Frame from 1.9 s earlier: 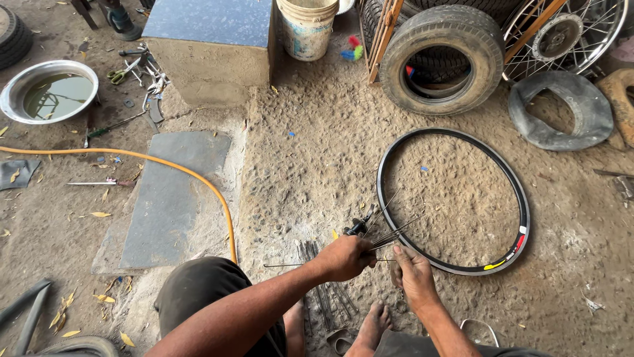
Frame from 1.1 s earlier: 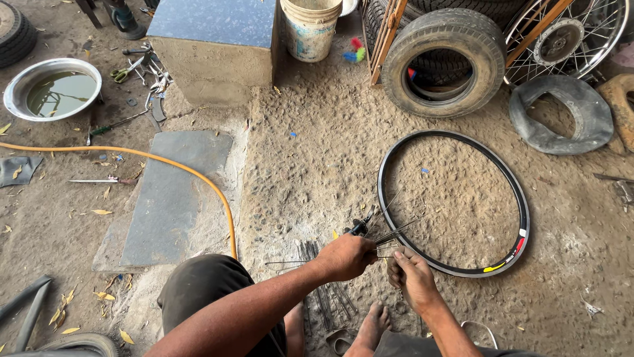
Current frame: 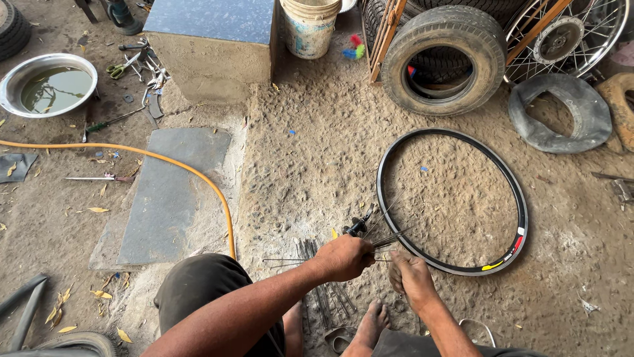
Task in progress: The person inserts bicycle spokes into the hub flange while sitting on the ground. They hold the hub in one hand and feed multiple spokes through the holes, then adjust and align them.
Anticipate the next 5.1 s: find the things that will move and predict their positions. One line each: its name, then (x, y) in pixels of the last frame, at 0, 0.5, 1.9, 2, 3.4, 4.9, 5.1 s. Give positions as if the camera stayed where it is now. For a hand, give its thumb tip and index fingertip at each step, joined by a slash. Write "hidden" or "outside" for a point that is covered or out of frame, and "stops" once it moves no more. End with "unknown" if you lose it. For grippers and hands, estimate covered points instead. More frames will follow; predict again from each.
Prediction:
bundle of metal spokes: (360, 250) (358, 250) (342, 252) (343, 252) (337, 254) stops
left hand: (374, 261)/(366, 261) (373, 259)/(366, 261) (381, 255)/(359, 265) (382, 258)/(359, 266) (381, 256)/(362, 262) (357, 251)/(363, 239) (356, 247)/(364, 236)
right hand: (394, 251)/(399, 272) (397, 255)/(395, 267) (412, 250)/(407, 264) (415, 247)/(413, 271) (407, 250)/(405, 261) (390, 288)/(388, 289) (405, 295)/(405, 291)

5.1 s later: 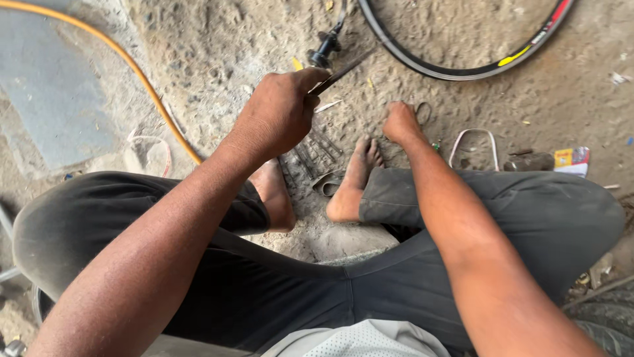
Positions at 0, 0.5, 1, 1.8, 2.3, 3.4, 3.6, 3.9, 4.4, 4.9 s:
bundle of metal spokes: (287, 111) (286, 105) (299, 121) (293, 151) (345, 125) (340, 131) (341, 124) (322, 134) (324, 133) (329, 114)
left hand: (318, 95)/(327, 73) (319, 92)/(331, 74) (339, 115)/(350, 115) (413, 150)/(407, 134) outside/(347, 54) (254, 29)/(279, 19) (280, 42)/(285, 29) (280, 32)/(294, 29) (287, 33)/(291, 36) (280, 11)/(287, 16)
right hand: (386, 120)/(386, 116) (378, 110)/(388, 109) (438, 31)/(382, 49) (407, 189)/(425, 116) (331, 156)/(336, 173) (412, 131)/(383, 146) (416, 127)/(387, 140) (342, 172)/(342, 185) (347, 168)/(348, 185) (352, 157)/(346, 168)

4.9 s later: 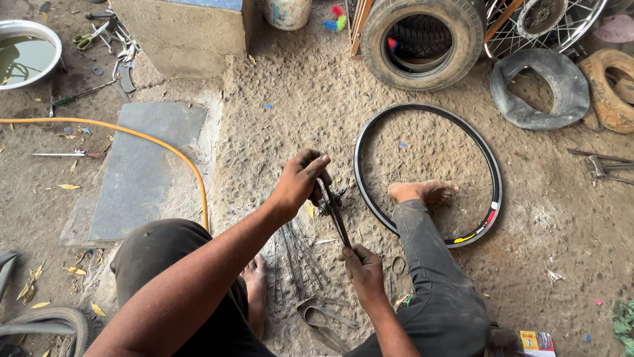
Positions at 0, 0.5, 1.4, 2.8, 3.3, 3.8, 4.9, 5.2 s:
bundle of metal spokes: (336, 216) (344, 209) (356, 214) (363, 220) (378, 247) (379, 244) (396, 223) (391, 215)
left hand: (324, 160)/(326, 164) (351, 216)/(348, 219) (354, 218)/(345, 224) (314, 190)/(310, 187) (340, 212)/(338, 214) (351, 214)/(350, 222) (290, 232)/(291, 212) (308, 210)/(300, 201)
right hand: (346, 252)/(340, 264) (353, 249)/(342, 263) (354, 249)/(344, 257) (409, 240)/(402, 230) (402, 242)/(386, 243) (418, 237)/(395, 241) (393, 214)/(389, 216) (391, 211)/(386, 215)

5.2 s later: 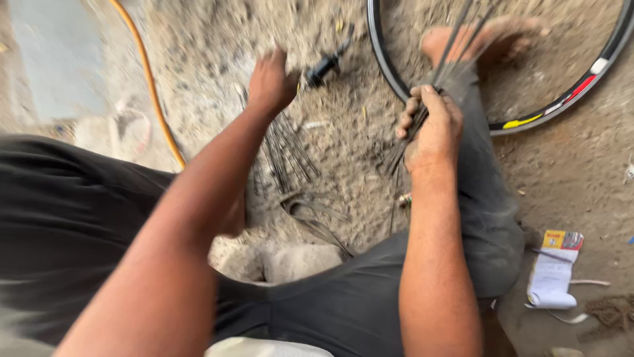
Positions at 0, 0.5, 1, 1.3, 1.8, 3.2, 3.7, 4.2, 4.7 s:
bundle of metal spokes: (428, 97) (426, 97) (457, 108) (460, 130) (465, 191) outside outside outside (411, 243)
black bicycle hub with quick-release lever: (321, 69) (322, 54) outside (134, 322) (157, 196) outside (102, 328) (121, 316) (39, 330)
left hand: (299, 71)/(287, 55) (343, 47)/(340, 49) (278, 118)/(285, 62) (376, 162)/(363, 143) (366, 119)/(358, 88) (331, 196)/(372, 160) (334, 195)/(368, 159) (337, 194)/(363, 160) (336, 173)/(367, 129)
right hand: (430, 91)/(419, 95) (423, 87)/(411, 93) (457, 79)/(449, 89) (466, 108)/(454, 107) (483, 182)/(468, 181) outside outside/(494, 339) (431, 324)/(443, 286) (381, 231)/(386, 225)

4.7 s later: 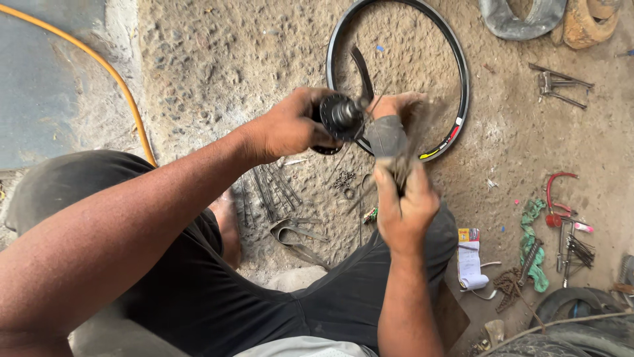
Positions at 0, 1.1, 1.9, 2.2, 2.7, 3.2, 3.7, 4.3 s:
bundle of metal spokes: (400, 171) (505, 177) (503, 193) (491, 195) (472, 197) (346, 153) (413, 161) (496, 169)
black bicycle hub with quick-release lever: (338, 119) (337, 134) (333, 146) (332, 147) (332, 144) (331, 137) (338, 144) (328, 139)
left hand: (339, 142)/(351, 113) (330, 157)/(350, 126) (322, 166)/(348, 140) (322, 167)/(348, 136) (325, 164)/(348, 138) (323, 158)/(339, 121) (337, 177)/(350, 134) (348, 146)/(339, 139)
right hand: (380, 170)/(381, 166) (428, 157)/(432, 153) (425, 174)/(432, 169) (412, 171)/(420, 167) (404, 169)/(416, 170) (350, 181)/(363, 168) (390, 175)/(393, 167) (437, 166)/(433, 160)

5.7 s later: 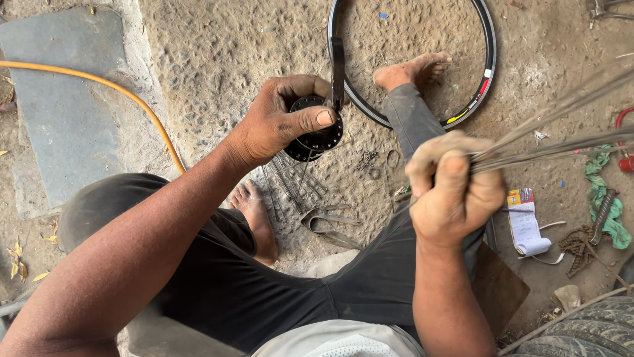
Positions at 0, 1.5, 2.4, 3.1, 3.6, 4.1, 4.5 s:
bundle of metal spokes: (520, 151) (445, 161) (334, 128) (433, 125) (485, 97) (406, 106) (396, 147)
left hand: (331, 119)/(333, 109) (336, 114)/(329, 129) (297, 62)/(317, 100) (304, 68)/(313, 108) (308, 74)/(329, 122) (304, 67)/(325, 111) (331, 105)/(322, 105)
right hand: (454, 162)/(433, 155) (388, 138)/(386, 137) (337, 150)/(344, 157) (402, 114)/(381, 117) (457, 95)/(413, 114) (365, 99)/(358, 109) (381, 138)/(369, 148)

